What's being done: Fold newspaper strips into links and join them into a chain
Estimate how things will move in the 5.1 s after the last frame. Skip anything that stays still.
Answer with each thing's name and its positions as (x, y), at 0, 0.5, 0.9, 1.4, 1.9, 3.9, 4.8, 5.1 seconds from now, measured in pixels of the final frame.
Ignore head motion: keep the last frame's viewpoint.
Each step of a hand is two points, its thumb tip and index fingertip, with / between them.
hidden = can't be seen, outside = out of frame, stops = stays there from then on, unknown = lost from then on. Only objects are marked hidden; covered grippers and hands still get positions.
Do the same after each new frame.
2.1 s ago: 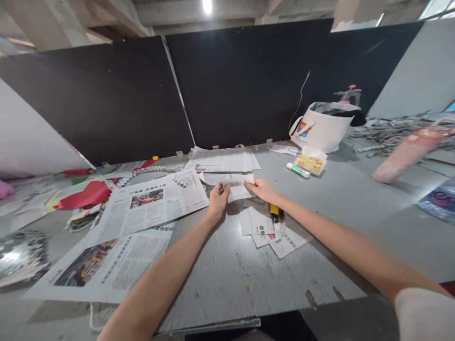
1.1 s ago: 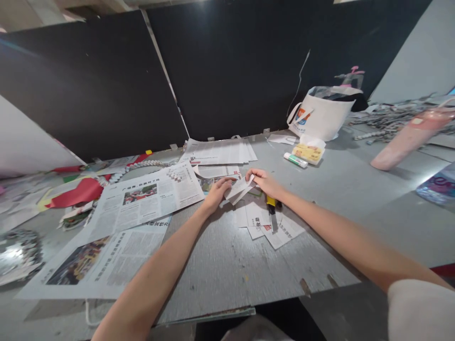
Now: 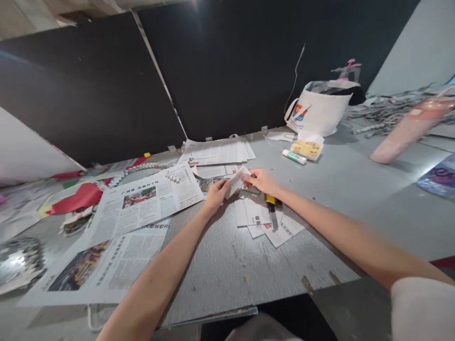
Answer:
left hand: (233, 180)/(234, 185) (232, 180)/(233, 186) (232, 180)/(234, 185) (235, 181)/(236, 190) (220, 174)/(223, 179) unknown
right hand: (240, 176)/(246, 186) (241, 176)/(241, 170) (235, 193)/(224, 178) (244, 171)/(241, 172) (246, 168)/(248, 179) (241, 175)/(244, 187) (241, 175)/(243, 184) (240, 183)/(235, 175)

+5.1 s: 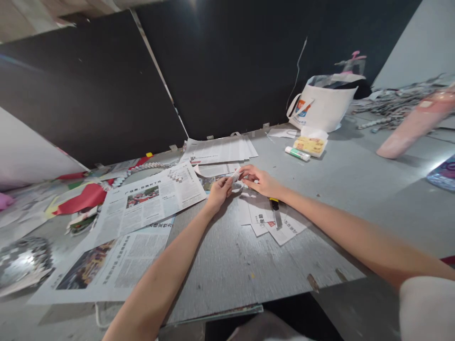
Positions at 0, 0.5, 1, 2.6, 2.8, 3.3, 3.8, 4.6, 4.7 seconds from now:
right hand: (243, 181)/(237, 173) (243, 179)/(234, 172) (243, 181)/(234, 174) (247, 177)/(236, 166) (245, 184)/(232, 168) (245, 184)/(231, 174) (250, 167)/(243, 165) (249, 171)/(246, 170) (250, 172)/(247, 171)

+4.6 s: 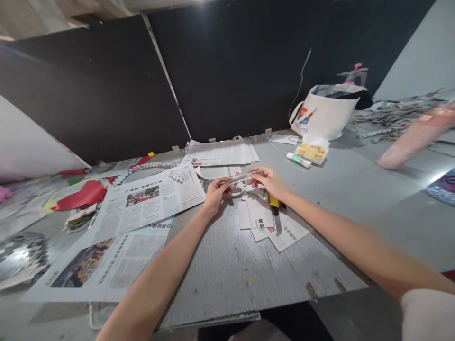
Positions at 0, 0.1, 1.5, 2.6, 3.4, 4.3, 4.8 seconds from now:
small newspaper strip: (240, 179) (240, 180) (242, 185) (244, 187) (249, 183) stops
left hand: (232, 183)/(231, 181) (232, 184)/(231, 184) (243, 188)/(242, 195) (243, 189)/(242, 198) (245, 188)/(243, 198) stops
right hand: (250, 176)/(248, 174) (251, 176)/(248, 175) (243, 181)/(246, 190) (244, 181)/(249, 188) (241, 187)/(244, 194) (244, 180)/(249, 188) (252, 168)/(252, 176)

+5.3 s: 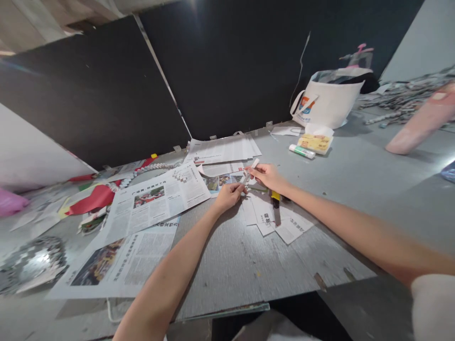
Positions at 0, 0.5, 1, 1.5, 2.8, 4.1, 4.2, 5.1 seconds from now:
small newspaper strip: (248, 175) (244, 181) (243, 183) (244, 180) (241, 185) stops
left hand: (246, 185)/(246, 194) (247, 183)/(246, 194) (244, 179)/(243, 198) (246, 181)/(243, 193) (240, 179)/(239, 188) stops
right hand: (248, 169)/(249, 176) (246, 175)/(242, 179) (248, 180)/(235, 179) (248, 174)/(243, 179) (243, 185)/(253, 194) (242, 187)/(254, 195) (241, 186)/(253, 194) (242, 183)/(256, 191)

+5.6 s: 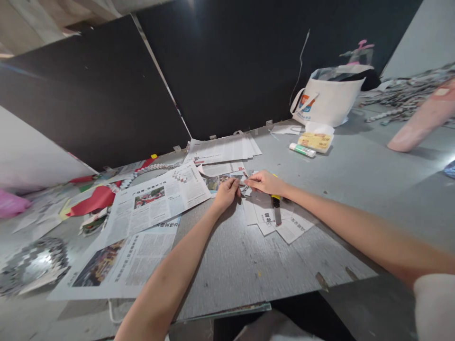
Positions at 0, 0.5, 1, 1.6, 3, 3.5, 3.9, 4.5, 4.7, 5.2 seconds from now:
right hand: (244, 182)/(257, 190) (242, 185)/(247, 186) (245, 177)/(244, 178) (245, 180)/(242, 183) (243, 185)/(249, 191) (242, 187)/(253, 191) (244, 186)/(252, 192) (245, 179)/(242, 182) (245, 177)/(247, 187) (248, 184)/(234, 174)

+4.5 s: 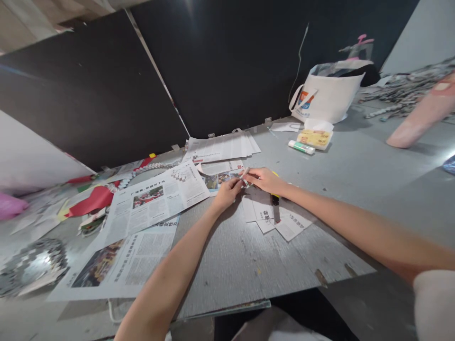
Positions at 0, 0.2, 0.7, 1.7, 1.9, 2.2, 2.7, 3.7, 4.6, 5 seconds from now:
right hand: (243, 177)/(241, 181) (244, 175)/(246, 185) (247, 182)/(233, 172) (243, 177)/(243, 183) (243, 178)/(241, 179) (243, 178)/(241, 179) (243, 178)/(242, 179) (245, 178)/(248, 186) (245, 180)/(249, 187) (244, 178)/(252, 186)

